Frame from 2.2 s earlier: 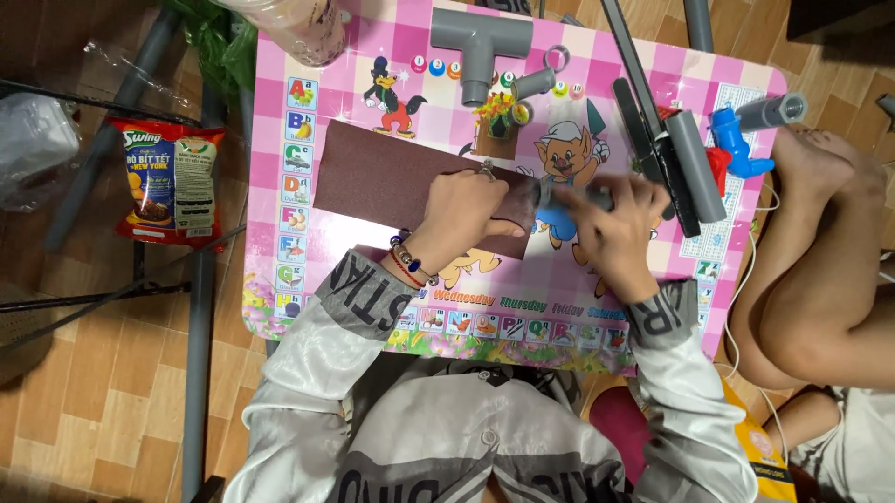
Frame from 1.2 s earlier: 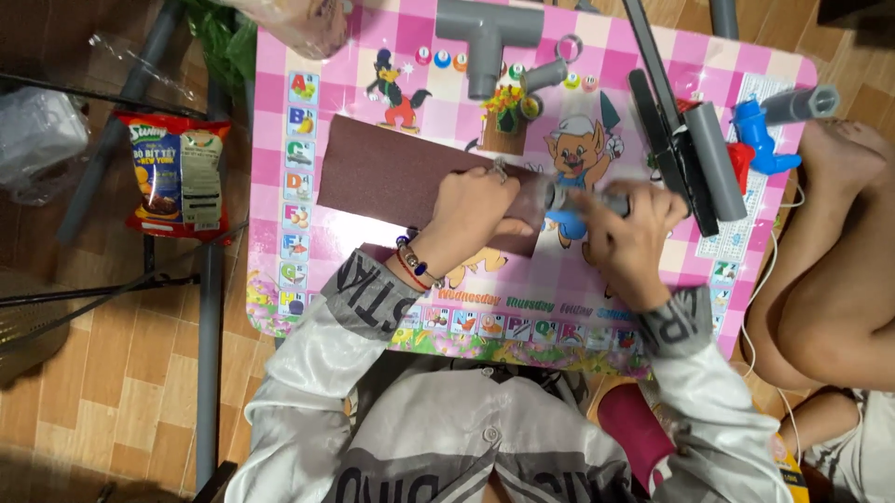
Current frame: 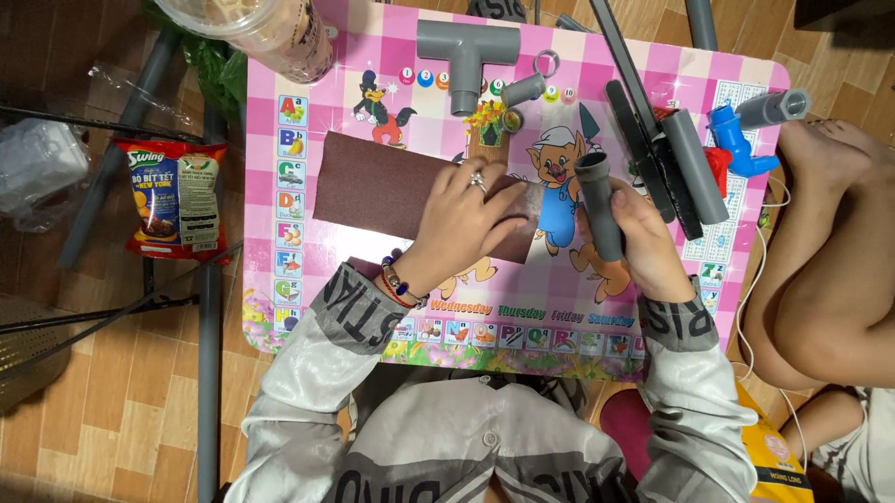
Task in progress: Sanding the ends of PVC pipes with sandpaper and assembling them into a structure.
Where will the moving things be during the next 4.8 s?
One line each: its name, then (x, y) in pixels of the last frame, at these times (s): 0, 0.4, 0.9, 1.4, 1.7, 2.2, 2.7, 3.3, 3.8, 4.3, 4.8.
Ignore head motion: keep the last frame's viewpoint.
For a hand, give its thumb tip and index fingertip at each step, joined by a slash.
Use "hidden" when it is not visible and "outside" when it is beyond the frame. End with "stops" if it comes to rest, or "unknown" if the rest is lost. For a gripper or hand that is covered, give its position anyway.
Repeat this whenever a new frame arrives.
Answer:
short grey PVC pipe with collar: (600, 207) (582, 209) (581, 206) (575, 233) (579, 226) (585, 213) (576, 235) (576, 218) (571, 238) (577, 213) (583, 202)
left hand: (527, 218)/(523, 186) (519, 221)/(522, 186) (518, 227)/(524, 188) (518, 227)/(525, 188) (515, 239)/(526, 192) stops
right hand: (625, 195)/(591, 175) (552, 214)/(558, 182) (537, 222)/(548, 196) (533, 233)/(548, 215) (538, 231)/(548, 213) (547, 224)/(559, 209) (542, 238)/(546, 224) (542, 227)/(546, 208) (541, 231)/(546, 223) (543, 223)/(547, 203) (551, 213)/(552, 194)

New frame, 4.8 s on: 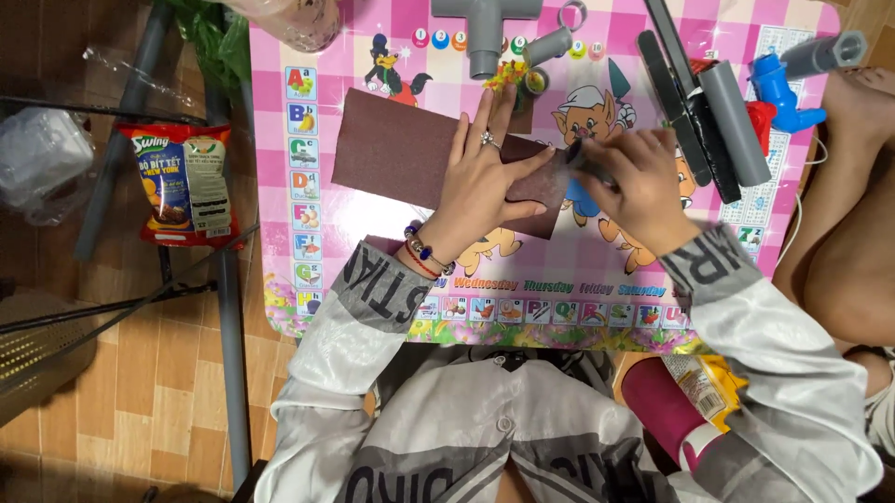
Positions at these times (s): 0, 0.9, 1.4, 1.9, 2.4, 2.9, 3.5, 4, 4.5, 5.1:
short grey PVC pipe with collar: (610, 169) (635, 208) (600, 188) (608, 172) (615, 178) (618, 156) (622, 159) (624, 180) (620, 160) (614, 170)
right hand: (575, 181)/(577, 161) (660, 160)/(610, 156) (572, 189)/(579, 152) (541, 191)/(561, 145) (549, 207)/(555, 160) (550, 177)/(559, 135) (559, 183)/(564, 150) (559, 203)/(566, 165) (556, 188)/(560, 149) (556, 201)/(559, 161)

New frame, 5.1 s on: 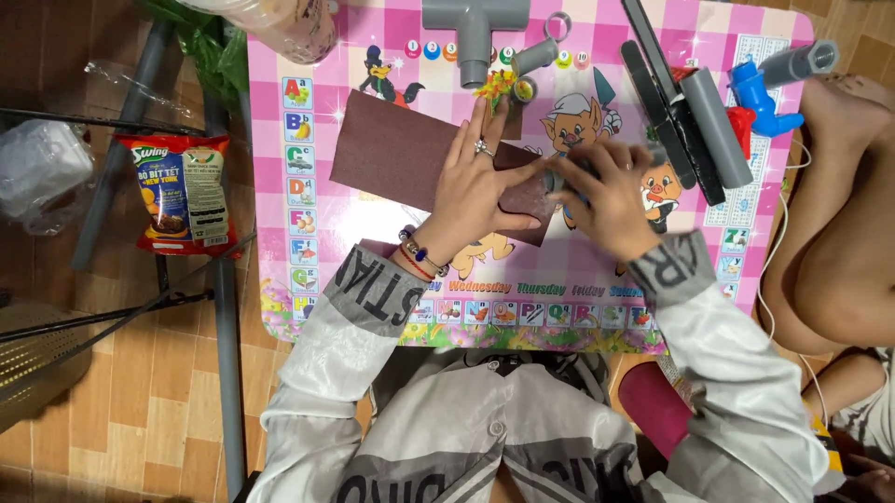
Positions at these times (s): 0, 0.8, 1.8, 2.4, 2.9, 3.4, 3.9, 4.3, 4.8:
short grey PVC pipe with collar: (601, 169) (631, 212) (608, 199) (602, 201) stops
left hand: (536, 225)/(546, 162) (531, 229)/(547, 165) (533, 218)/(538, 157) (534, 182)/(530, 169) (541, 194)/(525, 177) (539, 210)/(543, 141) (536, 196)/(545, 145) (538, 195)/(547, 144) (533, 189)/(547, 154)
right hand: (546, 200)/(548, 161) (666, 151)/(606, 158) (628, 150)/(583, 144) (606, 158)/(573, 141) (608, 156)/(572, 139) (602, 159)/(571, 138) stops

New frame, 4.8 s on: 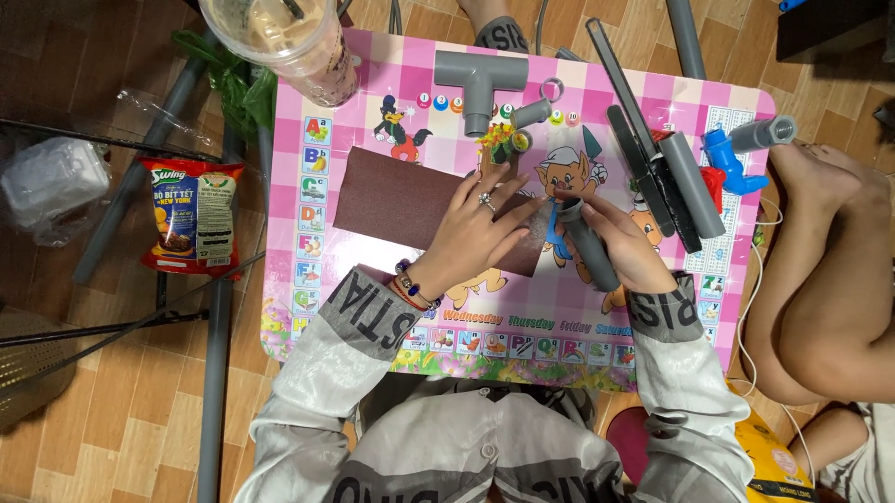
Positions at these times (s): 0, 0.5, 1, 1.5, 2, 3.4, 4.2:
short grey PVC pipe with collar: (587, 245) (591, 243) (588, 244) (577, 226) (582, 237) (569, 234) (516, 195)
brown sandpaper sheet: (442, 210) (441, 209) (441, 209) (442, 211) (440, 209) (465, 220) (465, 225)
left hand: (529, 229)/(542, 199) (531, 238)/(534, 189) (531, 239)/(537, 191) (534, 243)/(540, 189) (533, 254)/(538, 188) (563, 282)/(555, 207) (519, 224)/(503, 179)
right hand: (588, 206)/(561, 191) (593, 203)/(566, 189) (589, 207)/(576, 207) (546, 225)/(560, 205) (543, 240)/(556, 220) (599, 224)/(599, 175) (604, 205)/(596, 213)

